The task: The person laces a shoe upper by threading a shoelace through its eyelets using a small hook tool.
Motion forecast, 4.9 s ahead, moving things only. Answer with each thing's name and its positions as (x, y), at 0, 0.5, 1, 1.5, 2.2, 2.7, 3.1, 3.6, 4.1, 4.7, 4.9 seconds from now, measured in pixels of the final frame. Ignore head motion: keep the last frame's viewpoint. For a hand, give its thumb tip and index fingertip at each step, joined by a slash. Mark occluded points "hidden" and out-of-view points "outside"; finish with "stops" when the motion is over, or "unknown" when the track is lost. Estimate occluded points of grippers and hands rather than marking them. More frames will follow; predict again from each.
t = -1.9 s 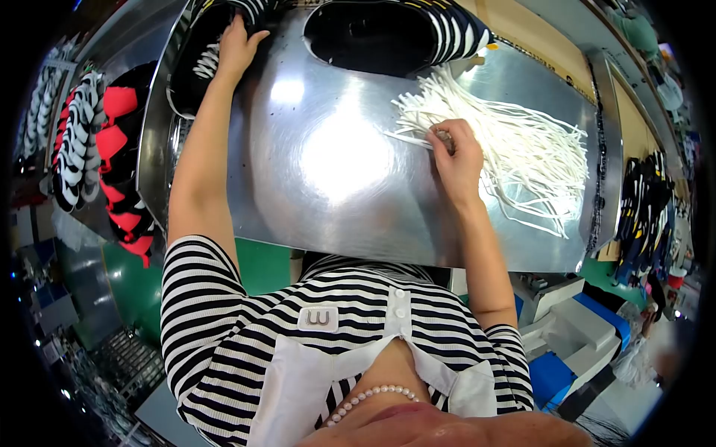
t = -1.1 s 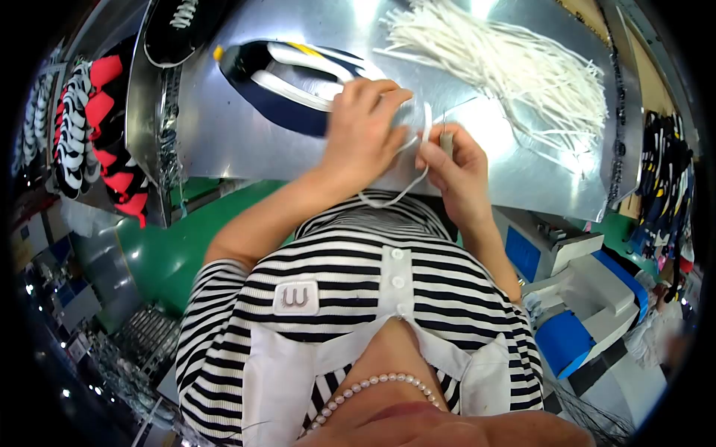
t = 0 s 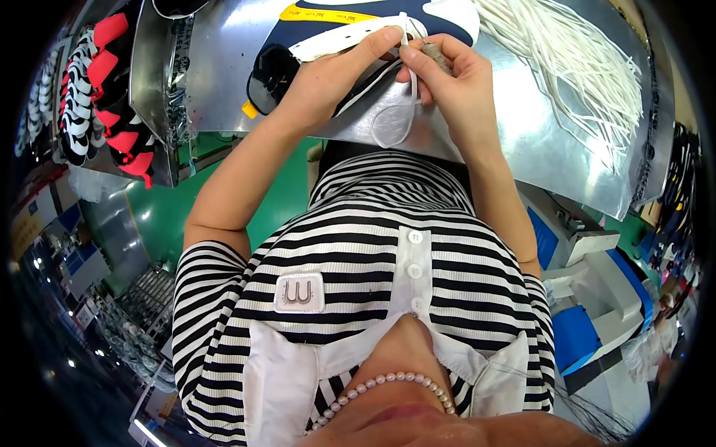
navy, white and yellow shoe upper: (352, 39) (368, 58) (352, 79) (346, 52) (363, 30) (325, 26) (389, 57) (413, 63) (403, 64) stops
white shoelace: (411, 101) (412, 103) (416, 117) (399, 104) (423, 52) (438, 98) (449, 90) (443, 81) (434, 76) (433, 58) (421, 52)
small hook tool: (433, 56) (430, 67) (454, 57) (479, 48) (446, 58) (470, 205) (490, 60) hidden hidden hidden hidden
left hand: (393, 37)/(402, 46) (401, 55)/(399, 54) (415, 74)/(420, 53) (362, 34)/(386, 48) (390, 67)/(381, 48) outside (380, 70)/(378, 51) (425, 47)/(416, 40) (422, 51)/(411, 44) (417, 55)/(413, 43) (414, 68)/(421, 48)
right hand: (403, 52)/(400, 54) (429, 69)/(429, 61) (427, 48)/(446, 35) (475, 55)/(483, 40) (425, 58)/(418, 57) (462, 207)/(462, 200) (465, 62)/(458, 51) (451, 16)/(452, 11) (453, 12)/(459, 3) (440, 70)/(446, 69) (422, 64)/(434, 58)

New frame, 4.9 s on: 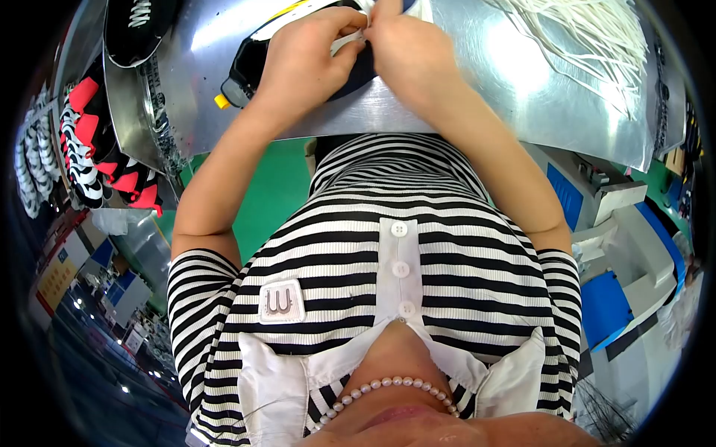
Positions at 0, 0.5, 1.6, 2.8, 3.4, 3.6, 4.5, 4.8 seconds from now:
navy, white and yellow shoe upper: (336, 47) (310, 45) (303, 48) (325, 41) (331, 38) (335, 44) (346, 43) (344, 39)
white shoelace: (365, 25) (368, 110) (362, 95) (358, 48) (223, 54) (415, 47) (394, 62) (389, 66)
small hook tool: hidden outside (440, 24) (409, 13) (437, 1) (432, 4) (413, 14) (410, 23)
left hand: (357, 44)/(359, 21) (327, 81)/(341, 66) (270, 24)/(269, 18) (321, 19)/(326, 16) (111, 99)/(112, 90) (324, 35)/(330, 30) (380, 13)/(368, 31) (370, 25)/(359, 27)
right hand: (370, 37)/(382, 26) outside (405, 23)/(420, 6) (385, 20)/(412, 11) (418, 1)/(424, 1) outside (381, 25)/outside (400, 36)/(411, 22)

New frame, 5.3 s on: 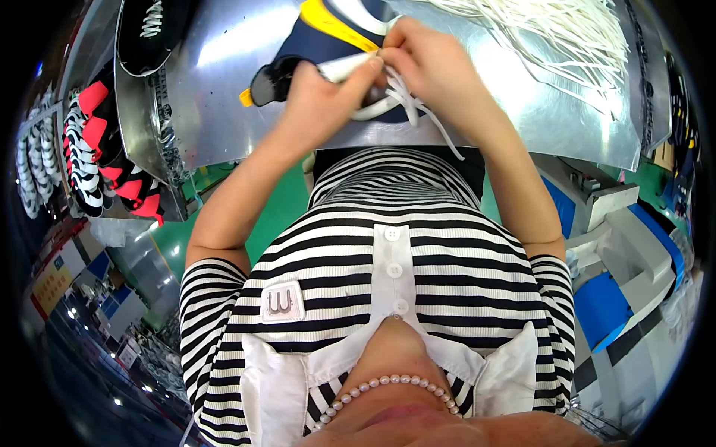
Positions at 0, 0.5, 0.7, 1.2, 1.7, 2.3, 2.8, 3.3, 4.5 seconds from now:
navy, white and yellow shoe upper: (336, 56) (345, 62) (352, 66) (357, 74) (363, 66) (372, 72) (382, 82) stops
white shoelace: (405, 101) (402, 94) (401, 95) (406, 90) (411, 84) (418, 97) (418, 97) (420, 101) (425, 137)
wooden drawer: hidden hidden hidden hidden hidden hidden hidden (552, 153) (559, 189)
left hand: (375, 65)/(375, 75) (376, 68)/(369, 50) (377, 71)/(376, 63) (371, 74)/(365, 60) (390, 61)/(386, 59) (396, 205)/(401, 179) (162, 403)/(163, 392) (369, 117)/(411, 119) (480, 94)/(479, 85)
right hand: (387, 53)/(394, 52) (391, 28)/(391, 23) (395, 24)/(398, 19) (403, 17)/(403, 13) (412, 15)/(413, 15) (444, 10)/(442, 2) (505, 75)/(508, 60) (573, 153)/(582, 152) (545, 180)/(541, 165)

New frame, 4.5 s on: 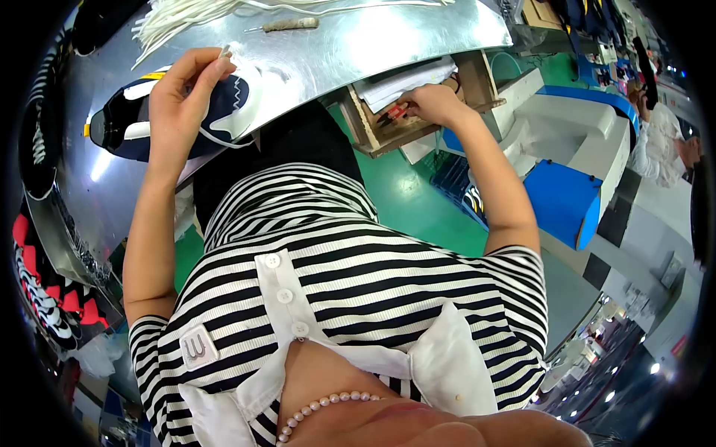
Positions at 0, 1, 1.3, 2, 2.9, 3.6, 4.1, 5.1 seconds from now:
white shoelace: (215, 134) (213, 136) (197, 132) (204, 131) (201, 133) (209, 136) (211, 138) (171, 132)
red thread snips: (394, 114) (331, 83) (251, 72) (277, 80) (228, 43) (213, 52) (208, 53) (412, 118)
left hand: (220, 64)/(226, 57) (217, 58)/(222, 59) (185, 49)/(202, 51) (189, 41)/(204, 44) (181, 42)/(198, 43) (200, 50)/(214, 49) (205, 59)/(215, 61) (114, 188)/(128, 203)
right hand: (412, 110)/(401, 99) (354, 92)/(340, 65) (290, 59)/(275, 48) (277, 87)/(293, 67) (245, 50)/(241, 39) (229, 56)/(229, 46) (225, 60)/(225, 51) (417, 122)/(419, 110)

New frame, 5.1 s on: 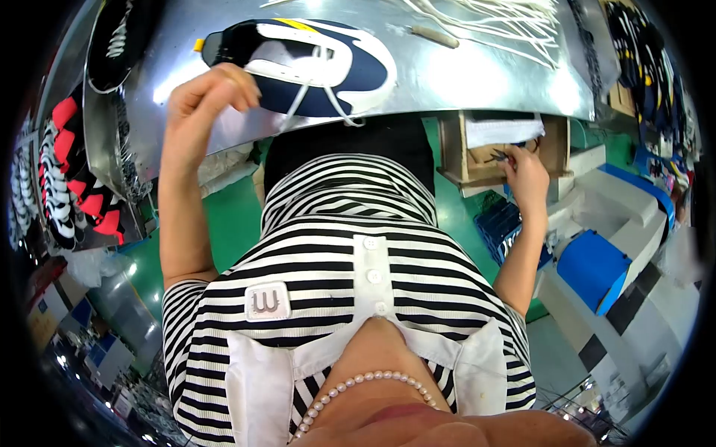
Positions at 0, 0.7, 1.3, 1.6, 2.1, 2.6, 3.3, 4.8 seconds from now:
navy, white and yellow shoe upper: (302, 67) (305, 67) (311, 52) (315, 59) (306, 66) (309, 66) (306, 72) (306, 90)
white shoelace: (319, 84) (319, 84) (327, 57) (331, 64) (327, 60) (326, 58) (327, 63) (306, 88)
small hook tool: (433, 36) (423, 26) (371, 81) (361, 89) (364, 59) (356, 91) hidden (351, 62)
red thread snips: (502, 158) (482, 148) stops
left hand: (238, 105)/(242, 127) (287, 82)/(282, 70) (316, 69)/(307, 61) (320, 76)/(312, 66) (310, 84)/(303, 64) (311, 82)/(301, 68) (319, 95)/(318, 77) (299, 75)/(283, 50)
right hand: (503, 162)/(507, 153) (431, 30)/(428, 17) (331, 76)/(337, 79) (325, 85)/(331, 93) (316, 62)/(323, 67) (343, 93)/(346, 91) (324, 85)/(335, 81) (320, 61)/(325, 54)

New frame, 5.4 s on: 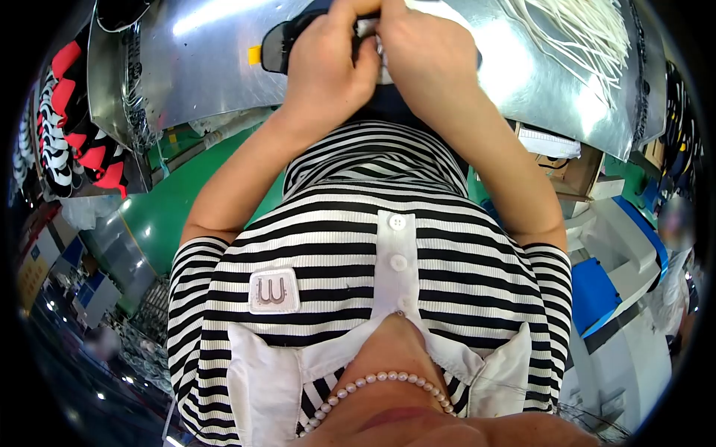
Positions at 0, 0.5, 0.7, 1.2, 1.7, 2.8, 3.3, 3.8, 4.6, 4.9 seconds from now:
navy, white and yellow shoe upper: (369, 56) (375, 35) (379, 26) (382, 13) outside (370, 10) (374, 12) (362, 20) (369, 32) (362, 32)
white shoelace: (413, 55) (415, 40) (421, 28) (421, 37) (439, 27) (431, 15) (431, 16) (394, 40) (408, 44) (402, 36)
small hook tool: (454, 27) (470, 17) (486, 22) (476, 35) (464, 51) (472, 34) (428, 44) (530, 75) (487, 30) (464, 11)
left hand: (376, 38)/(379, 1) (361, 10)/outside (375, 10)/outside (401, 29)/(395, 8) (418, 28)/(427, 6) (399, 28)/(388, 10) (400, 32)/(390, 11) (373, 47)/(375, 39) (380, 61)/(381, 52) (384, 41)/outside
right hand: (389, 41)/(393, 30) (459, 24)/(459, 18) (461, 13)/(471, 7) (433, 121)/(430, 114) (428, 43)/(428, 48) (449, 32)/(467, 18) (428, 50)/(441, 46) (501, 64)/(510, 48) unknown

